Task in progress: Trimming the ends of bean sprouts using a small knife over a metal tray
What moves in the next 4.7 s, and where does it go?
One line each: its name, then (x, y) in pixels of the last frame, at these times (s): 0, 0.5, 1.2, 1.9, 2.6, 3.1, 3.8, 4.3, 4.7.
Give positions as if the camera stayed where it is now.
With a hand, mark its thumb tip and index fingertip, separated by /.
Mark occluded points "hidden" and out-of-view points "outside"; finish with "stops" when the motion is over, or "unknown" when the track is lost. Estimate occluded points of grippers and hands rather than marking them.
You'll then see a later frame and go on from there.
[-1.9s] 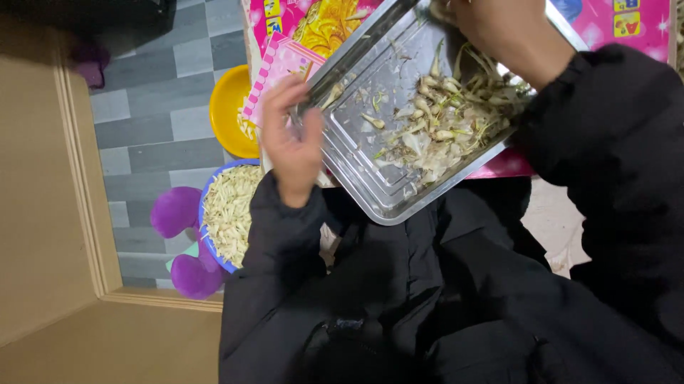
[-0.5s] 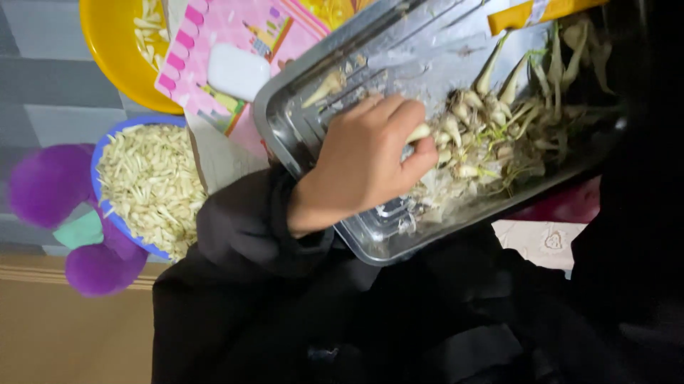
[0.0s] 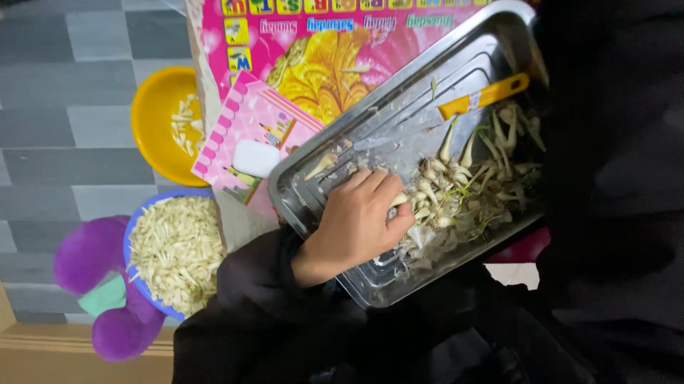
small knife with yellow handle: (444, 111) (444, 111) (444, 111) (425, 99) (427, 161) (394, 210) (390, 217) (406, 183) (384, 216)
small white sprout bulb: (399, 199) (388, 196) hidden hidden hidden hidden (379, 184) (383, 189) (370, 188)
left hand: (404, 198)/(392, 208) (396, 203)/(389, 202) (406, 173)/(388, 140) (388, 157)/(391, 133) (383, 180)/(391, 166) (376, 184)/(373, 171) (377, 184)/(374, 181) (389, 198)/(380, 184) (371, 195)/(364, 178)

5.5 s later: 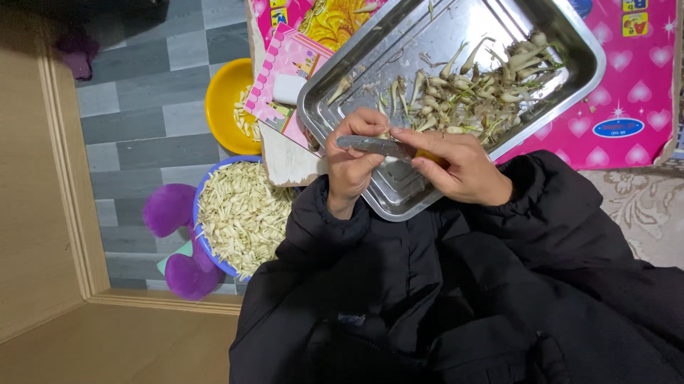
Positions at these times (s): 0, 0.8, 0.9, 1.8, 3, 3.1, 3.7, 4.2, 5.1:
small knife with yellow handle: (410, 151) (420, 143) (430, 131) (414, 148) (438, 123) (419, 150) (419, 149) (417, 149) (418, 142)
small white sprout bulb: (384, 137) (390, 131) (391, 130) (388, 130) (396, 135) (393, 134) (389, 135) (389, 135) (402, 137)
left hand: (390, 148)/(375, 134) (410, 145)/(403, 130) (398, 135)/(389, 116) (385, 141)/(381, 125) (402, 139)/(396, 120) (397, 141)/(388, 127) (388, 139)/(383, 130) (394, 143)/(379, 134) (410, 140)/(393, 129)
right hand: (414, 160)/(395, 137) (423, 148)/(409, 125) (436, 143)/(421, 101) (416, 155)/(394, 133) (443, 128)/(424, 99) (426, 154)/(410, 115) (421, 157)/(401, 127) (420, 155)/(400, 135) (417, 143)/(410, 131)

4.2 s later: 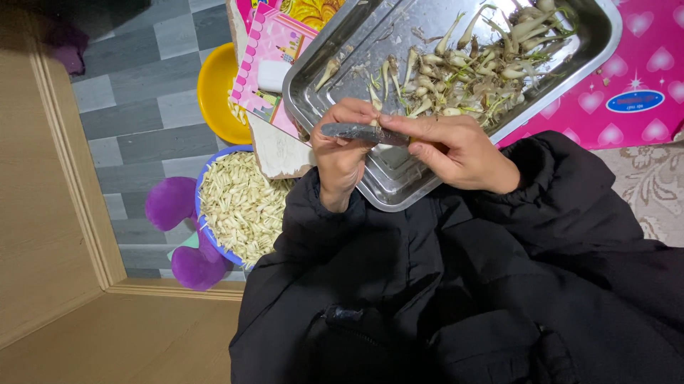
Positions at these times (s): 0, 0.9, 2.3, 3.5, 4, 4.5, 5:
small knife with yellow handle: (405, 139) (407, 131) (458, 103) (415, 134) (416, 130) (413, 128) (437, 85)
small white sprout bulb: (375, 124) (389, 126) (395, 126) (383, 121) (391, 122) (404, 130) (392, 120)
left hand: (381, 133)/(365, 123) (397, 128)/(380, 117) (404, 133)/(403, 117) (392, 119)/(385, 113) (396, 125)/(390, 119) (405, 126)/(401, 116) (390, 117)/(394, 109)
right hand: (408, 146)/(385, 124) (405, 132)/(397, 119) (414, 122)/(429, 121) (422, 138)/(398, 109) (420, 137)/(395, 116) (417, 128)/(403, 116) (419, 125)/(423, 114)

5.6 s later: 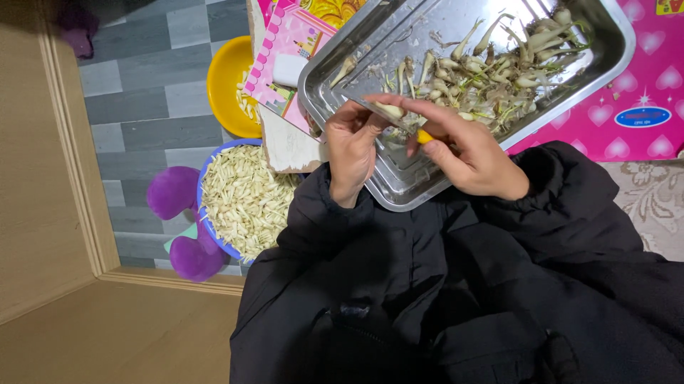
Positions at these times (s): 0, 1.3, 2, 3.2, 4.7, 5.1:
small knife with yellow handle: (417, 132) (439, 124) (445, 121) (442, 124) (451, 112) (457, 107)
small white sprout bulb: (390, 110) (415, 132) (422, 132) (418, 133) (424, 126) (424, 126)
left hand: (387, 112)/(387, 99) (409, 130)/(412, 121) (414, 128)/(410, 121) (409, 130)/(406, 128) (416, 121)/(417, 119) (419, 126)/(412, 123)
right hand: (423, 138)/(403, 97) (412, 140)/(435, 136) (420, 139)/(457, 146) (416, 144)/(454, 147) (429, 129)/(421, 129) (425, 128)/(426, 125)

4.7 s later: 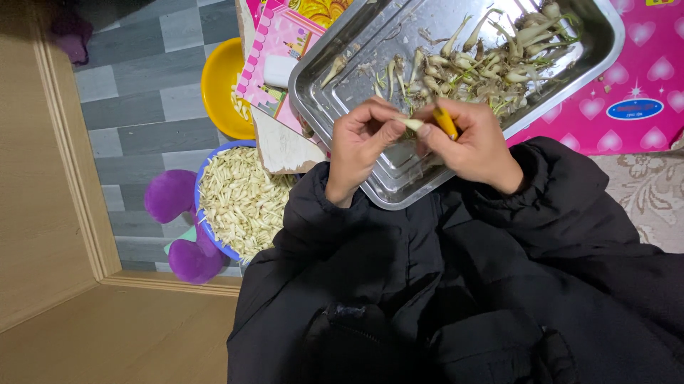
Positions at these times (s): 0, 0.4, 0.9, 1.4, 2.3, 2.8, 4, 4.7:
small knife with yellow handle: (439, 110) (444, 105) (447, 101) (439, 112) (447, 108) (450, 109) (480, 98) (452, 132)
left hand: (404, 121)/(405, 118) (407, 125)/(400, 123) (409, 129)/(402, 126) (409, 128)/(401, 128) (414, 133)/(405, 131) (400, 126)/(392, 135) (407, 126)/(409, 110) (414, 129)/(412, 130)
right hand: (418, 128)/(410, 128) (413, 127)/(414, 124) (411, 140)/(418, 118) (413, 129)/(412, 136) (420, 123)/(414, 132) (409, 132)/(415, 122) (424, 114)/(428, 103) (418, 125)/(418, 125)

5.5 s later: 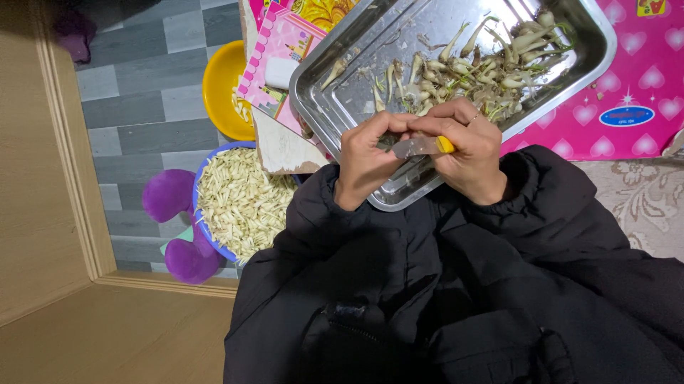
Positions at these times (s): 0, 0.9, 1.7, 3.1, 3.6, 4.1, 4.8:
small knife with yellow handle: (437, 145) (446, 140) (483, 109) (449, 146) (449, 146) (483, 116) (480, 121)
right hand: (411, 126)/(410, 124) (418, 127)/(417, 126) (429, 119)/(428, 116) (415, 132)/(413, 133) (416, 134)/(414, 135) (434, 119)/(427, 120) (430, 121)/(427, 121)

